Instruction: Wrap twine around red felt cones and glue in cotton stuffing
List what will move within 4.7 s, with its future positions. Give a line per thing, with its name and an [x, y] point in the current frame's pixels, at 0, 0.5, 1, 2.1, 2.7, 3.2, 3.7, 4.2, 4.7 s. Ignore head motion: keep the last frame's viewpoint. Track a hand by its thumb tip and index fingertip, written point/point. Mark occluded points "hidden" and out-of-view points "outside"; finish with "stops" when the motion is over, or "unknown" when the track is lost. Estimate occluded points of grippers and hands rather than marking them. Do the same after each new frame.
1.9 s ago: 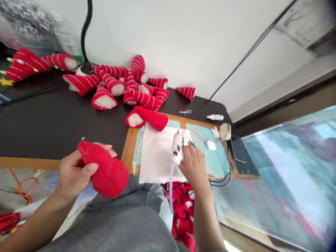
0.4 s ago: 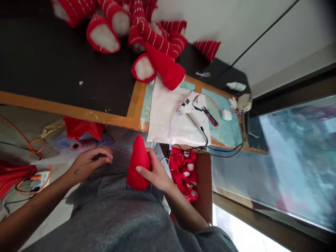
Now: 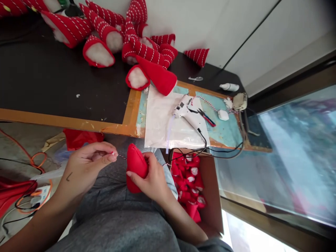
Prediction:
red felt cone: [136, 167] [143, 182] [142, 176] [141, 181] [141, 182] [141, 181] [145, 178] stops
red and white twine: [121, 156] [133, 152] [145, 150] [137, 153] [136, 155] [131, 158] [138, 152] [138, 154] [135, 154]
left hand: [118, 154]/[111, 152] [134, 153]/[129, 151] [146, 153]/[141, 154] [140, 152]/[140, 149] [137, 153]/[140, 151] [120, 148]/[136, 147] [137, 155]/[131, 155] [137, 155]/[131, 157] [132, 152]/[128, 154]
right hand: [129, 172]/[138, 157] [145, 167]/[141, 160] [142, 165]/[140, 157] [135, 173]/[132, 175] [135, 173]/[131, 173] [127, 178]/[135, 166] [143, 163]/[145, 151] [143, 161]/[140, 157] [143, 161]/[137, 161]

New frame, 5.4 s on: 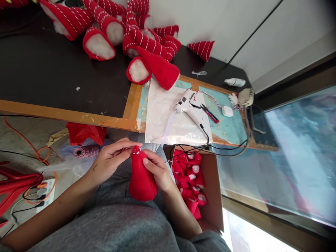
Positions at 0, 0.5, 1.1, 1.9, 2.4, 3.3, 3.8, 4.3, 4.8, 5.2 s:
red felt cone: [141, 176] [142, 179] [138, 169] [134, 168] [136, 164] [139, 173] [139, 169] [135, 161] [135, 168] [134, 165]
red and white twine: [135, 153] [135, 154] [127, 148] [128, 148] [130, 147] [132, 150] [131, 149] [131, 146] [129, 151] [127, 147]
left hand: [134, 148]/[140, 145] [137, 154]/[139, 145] [137, 153]/[135, 147] [138, 155]/[143, 149] [134, 152]/[141, 147] [133, 157]/[143, 150] [129, 154]/[141, 149] [132, 147]/[139, 145] [131, 156]/[139, 151] [128, 156]/[142, 148]
right hand: [140, 159]/[134, 159] [140, 160]/[134, 163] [132, 163]/[140, 153] [132, 163]/[130, 157] [130, 168]/[138, 155] [143, 157]/[134, 162] [141, 161]/[135, 160] [133, 167]/[137, 153] unknown

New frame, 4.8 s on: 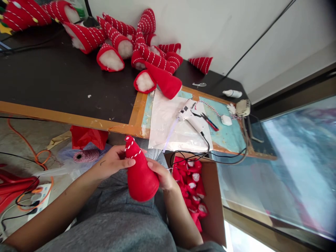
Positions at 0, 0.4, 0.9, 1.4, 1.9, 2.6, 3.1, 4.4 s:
red felt cone: [140, 172] [140, 169] [142, 161] [138, 155] [142, 161] [141, 149] [138, 150] [136, 169]
red and white twine: [135, 155] [134, 152] [135, 147] [133, 145] [135, 150] [133, 148] [128, 149] [130, 160]
left hand: [137, 160]/[143, 156] [135, 160]/[146, 153] [135, 153]/[139, 150] [134, 148]/[138, 148] [132, 155]/[139, 155] [132, 151]/[127, 150] [125, 154]/[120, 160] [127, 168]/[141, 154]

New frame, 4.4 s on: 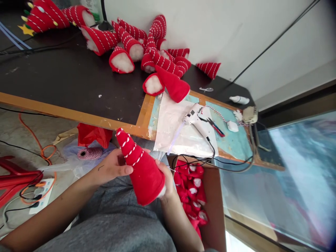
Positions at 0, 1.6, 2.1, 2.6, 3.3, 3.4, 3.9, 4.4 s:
red felt cone: [142, 170] [140, 156] [140, 149] [139, 150] [141, 153] [141, 152] [140, 148] [139, 147]
red and white twine: [136, 161] [137, 155] [138, 151] [137, 150] [143, 156] [143, 155] stops
left hand: [134, 169]/[147, 156] [138, 161]/[138, 156] [141, 160]/[140, 151] [139, 158]/[134, 157] [143, 161]/[138, 159] [143, 161]/[137, 159] [142, 160]/[142, 152] [142, 163]/[138, 153]
right hand: [155, 156]/[141, 159] [158, 153]/[143, 154] [142, 166]/[152, 148] [159, 158]/[151, 145] [160, 149]/[138, 154] [164, 150]/[143, 151] [157, 150]/[146, 147] [143, 170]/[157, 145]

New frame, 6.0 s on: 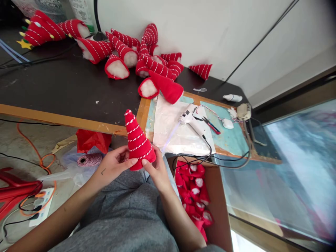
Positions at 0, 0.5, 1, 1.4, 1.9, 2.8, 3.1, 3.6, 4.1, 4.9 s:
red felt cone: [138, 143] [147, 140] [145, 142] [147, 145] [149, 155] [86, 177] [90, 183] [93, 184] [106, 184] [128, 181]
red and white twine: [141, 157] [139, 154] [134, 160] [133, 161] [125, 159] [84, 180] [101, 176] [104, 175] [112, 167] [119, 162]
left hand: [141, 161]/[137, 151] [137, 152]/[135, 149] [134, 164]/[127, 171] [131, 161]/[128, 161] [120, 156]/[120, 155] [111, 157]/[105, 156] [109, 152]/[104, 153] [111, 150]/[104, 153] [116, 149]/[108, 151] [126, 153]/[116, 155]
right hand: [144, 160]/[148, 146] [156, 149]/[147, 147] [148, 154]/[145, 145] [143, 158]/[143, 147] [138, 157]/[140, 148] [129, 185]/[130, 176] [111, 186]/[117, 178] [113, 180]/[120, 175] [123, 172]/[121, 168] [128, 171]/[129, 158]

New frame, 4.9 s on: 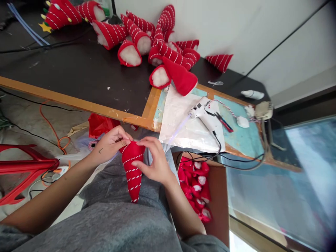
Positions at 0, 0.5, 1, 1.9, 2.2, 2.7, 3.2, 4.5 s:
red felt cone: [133, 166] [140, 164] [130, 168] [145, 166] [151, 143] [160, 111] stops
red and white twine: [126, 148] [129, 149] [124, 148] [136, 147] [140, 134] [146, 114] [146, 115] [142, 107]
red and black thread snips: [225, 122] [225, 122] [225, 122] [225, 122] [223, 120] [221, 117] [171, 135] [133, 112]
left hand: [133, 140]/[124, 140] [135, 143]/[129, 142] [129, 142]/[124, 143] [136, 140]/[135, 143] unknown
right hand: [134, 157]/[135, 145] [127, 154]/[134, 142] [124, 145]/[125, 147] [133, 145]/[137, 148] [229, 114]/[227, 104] [223, 120]/[222, 119] [180, 134]/[168, 133] [136, 107]/[128, 118]

